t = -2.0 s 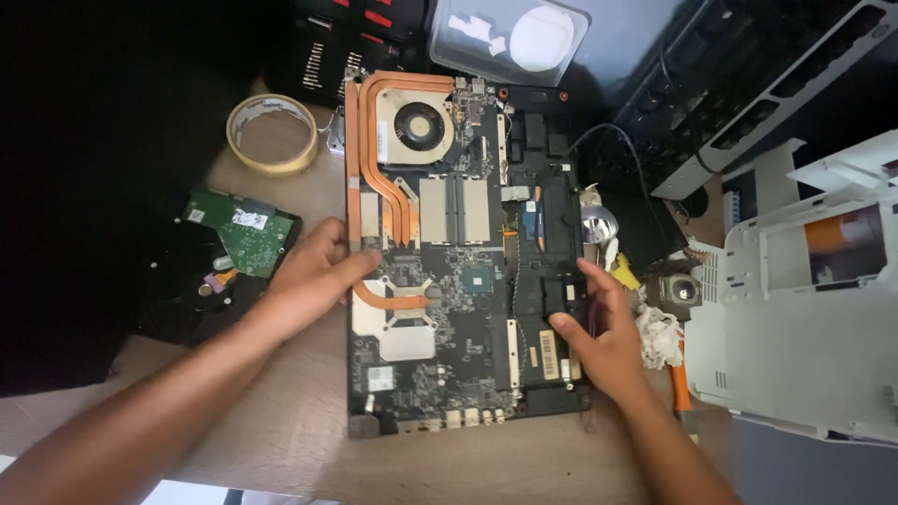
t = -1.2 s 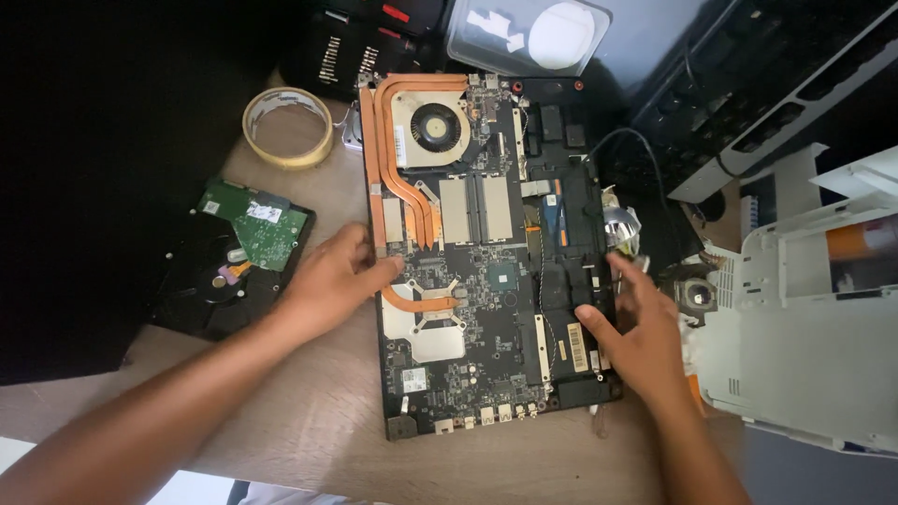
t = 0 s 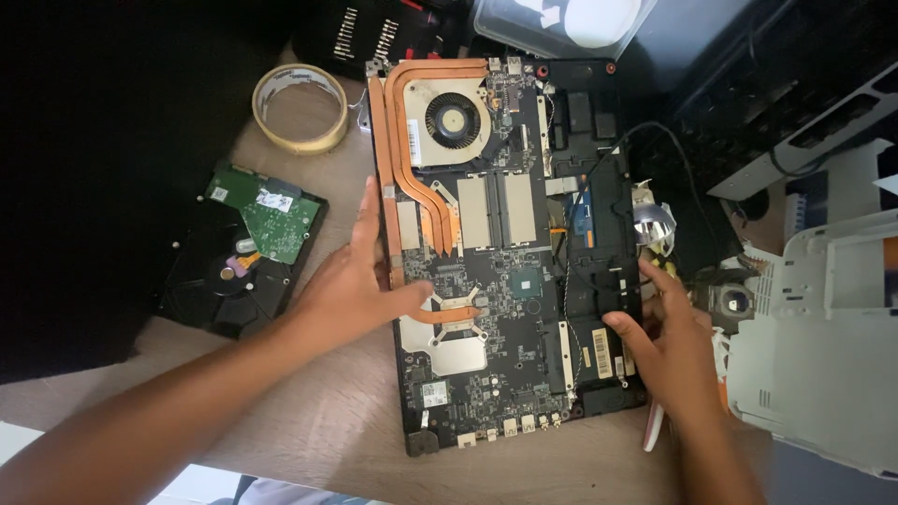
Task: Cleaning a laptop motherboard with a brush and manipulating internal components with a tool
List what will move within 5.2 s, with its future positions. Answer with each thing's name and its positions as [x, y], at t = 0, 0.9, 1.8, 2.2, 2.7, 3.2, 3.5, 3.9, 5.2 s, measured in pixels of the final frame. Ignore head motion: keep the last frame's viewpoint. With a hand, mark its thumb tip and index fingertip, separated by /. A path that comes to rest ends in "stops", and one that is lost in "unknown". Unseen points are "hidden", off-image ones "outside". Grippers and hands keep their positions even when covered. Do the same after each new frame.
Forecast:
pink and white toothbrush: [657, 382] [657, 382] [659, 366] [656, 367] [653, 356] [654, 358] [650, 341] stops
left hand: [429, 300]/[369, 184] [455, 297]/[448, 291] [451, 326]/[455, 303] [448, 327]/[452, 305] [449, 327]/[455, 304] [448, 327]/[452, 304] [448, 326]/[452, 303] [449, 325]/[452, 302] [457, 329]/[461, 307]
right hand: [608, 315]/[645, 265] [613, 316]/[650, 265] [652, 319]/[662, 287] [653, 322]/[663, 305] [660, 326]/[655, 295] [665, 330]/[669, 299] [661, 327]/[666, 297] [652, 326]/[660, 323] [873, 346]/[866, 335]

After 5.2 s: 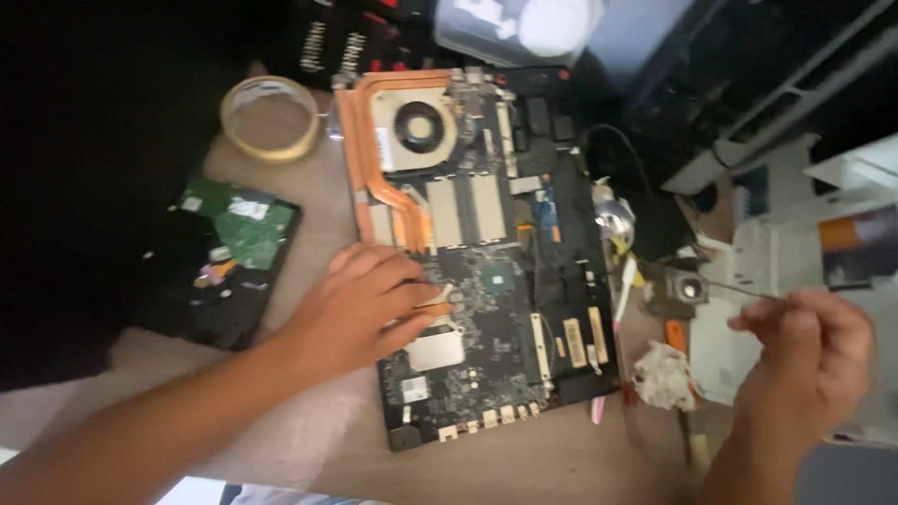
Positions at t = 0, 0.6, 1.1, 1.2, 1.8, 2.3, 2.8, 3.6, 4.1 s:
metal spatula pry tool: [751, 293] [479, 394] [527, 335] [518, 330] [511, 329] [512, 329] [509, 331] stops
left hand: [432, 318]/[434, 297] [434, 360]/[441, 350] [433, 313]/[437, 282] [434, 312]/[436, 289] [431, 302]/[437, 284] [429, 299]/[433, 287] [428, 302]/[436, 288] [425, 304]/[435, 290] [423, 307]/[437, 290]
right hand: [803, 310]/[798, 301] [542, 432]/[516, 415] [527, 341]/[511, 315] [519, 340]/[503, 314] [510, 338]/[492, 316] [511, 339]/[491, 318] [503, 337]/[490, 315] stops

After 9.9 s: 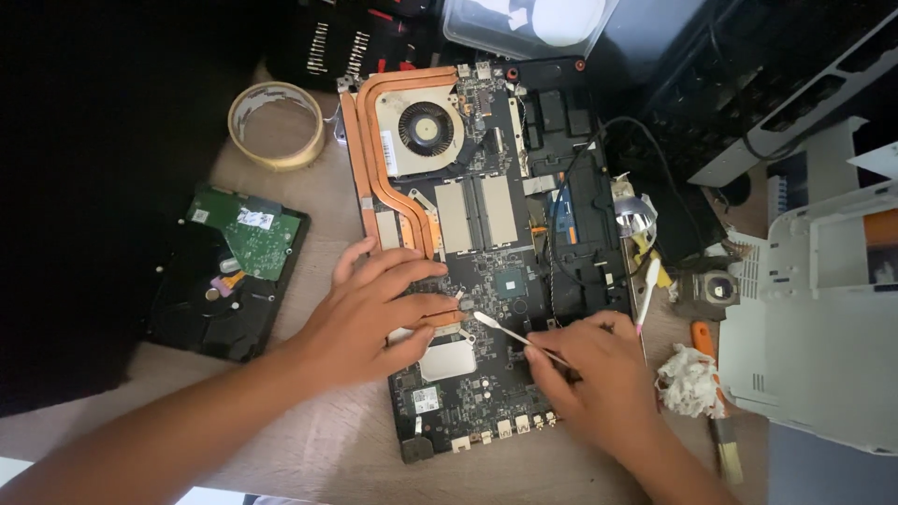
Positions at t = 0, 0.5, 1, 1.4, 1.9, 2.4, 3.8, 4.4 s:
left hand: [427, 327]/[452, 310] [427, 326]/[451, 308] [427, 327]/[451, 309] [425, 325]/[450, 310] [429, 327]/[450, 310] [427, 327]/[448, 309] [436, 353]/[452, 302] [438, 350]/[458, 316]

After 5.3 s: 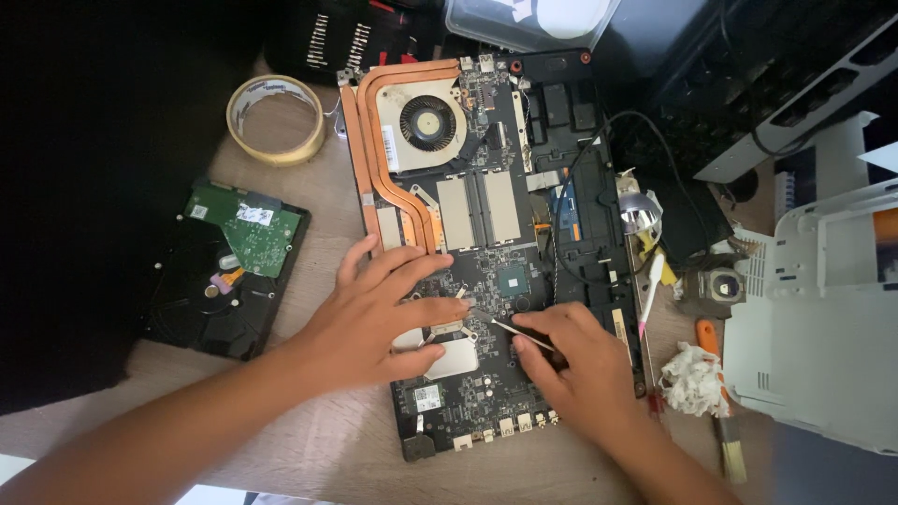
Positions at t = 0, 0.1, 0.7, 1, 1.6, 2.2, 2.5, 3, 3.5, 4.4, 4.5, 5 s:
metal spatula pry tool: [533, 341] [533, 341] [532, 339] [532, 339] [531, 339] [533, 337] [532, 339] [534, 335] [524, 336] [537, 304] [533, 294] [511, 301]
left hand: [438, 352]/[461, 315] [439, 350]/[461, 315] [439, 351]/[460, 315] [439, 349]/[460, 314] [440, 349]/[460, 316] [443, 347]/[463, 313] [441, 351]/[462, 314] [443, 348]/[464, 310] [451, 346]/[464, 275] [442, 343]/[460, 285] [444, 340]/[460, 279] [436, 301]/[440, 275]
right hand: [522, 344]/[517, 319] [520, 344]/[517, 322] [520, 343]/[515, 324] [520, 342]/[515, 323] [520, 342]/[515, 322] [522, 341]/[518, 321] [521, 342]/[517, 321] [523, 337]/[517, 320] [527, 346]/[517, 328] [540, 318]/[529, 286] [527, 307]/[518, 276] [507, 305]/[502, 284]

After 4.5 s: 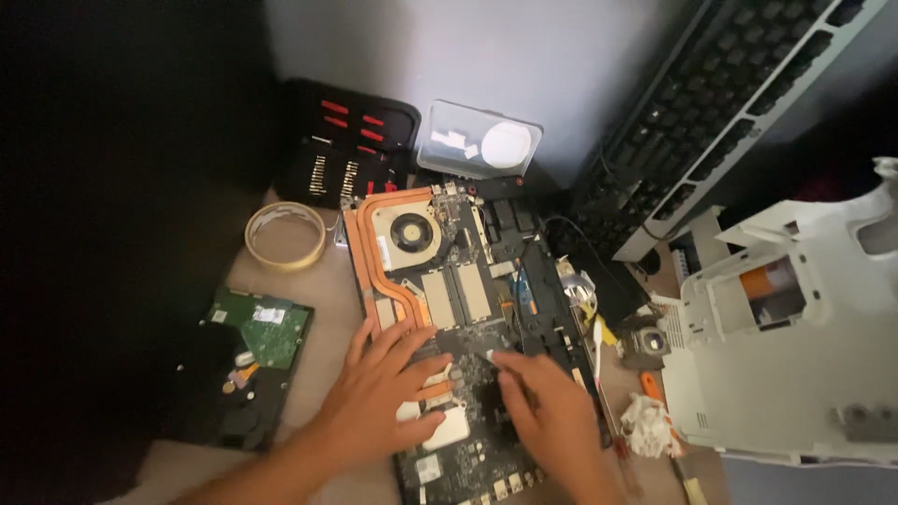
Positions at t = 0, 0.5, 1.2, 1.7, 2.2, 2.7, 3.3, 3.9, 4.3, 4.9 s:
metal spatula pry tool: [511, 368] [493, 377] [571, 392] [534, 400] [527, 401] [535, 420] [536, 416] [521, 416] [510, 422] [501, 425]
left hand: [441, 418]/[450, 362] [433, 382]/[434, 360] [400, 361]/[410, 347] [430, 406]/[441, 387] [425, 401]/[434, 386] stops
right hand: [507, 379]/[496, 354] [490, 380]/[483, 363] [560, 393]/[552, 386] [511, 404]/[503, 401] [521, 401]/[526, 408] [516, 417]/[528, 383] [509, 414]/[486, 417] [497, 413]/[479, 416] [484, 419]/[472, 418] [485, 419]/[468, 410]

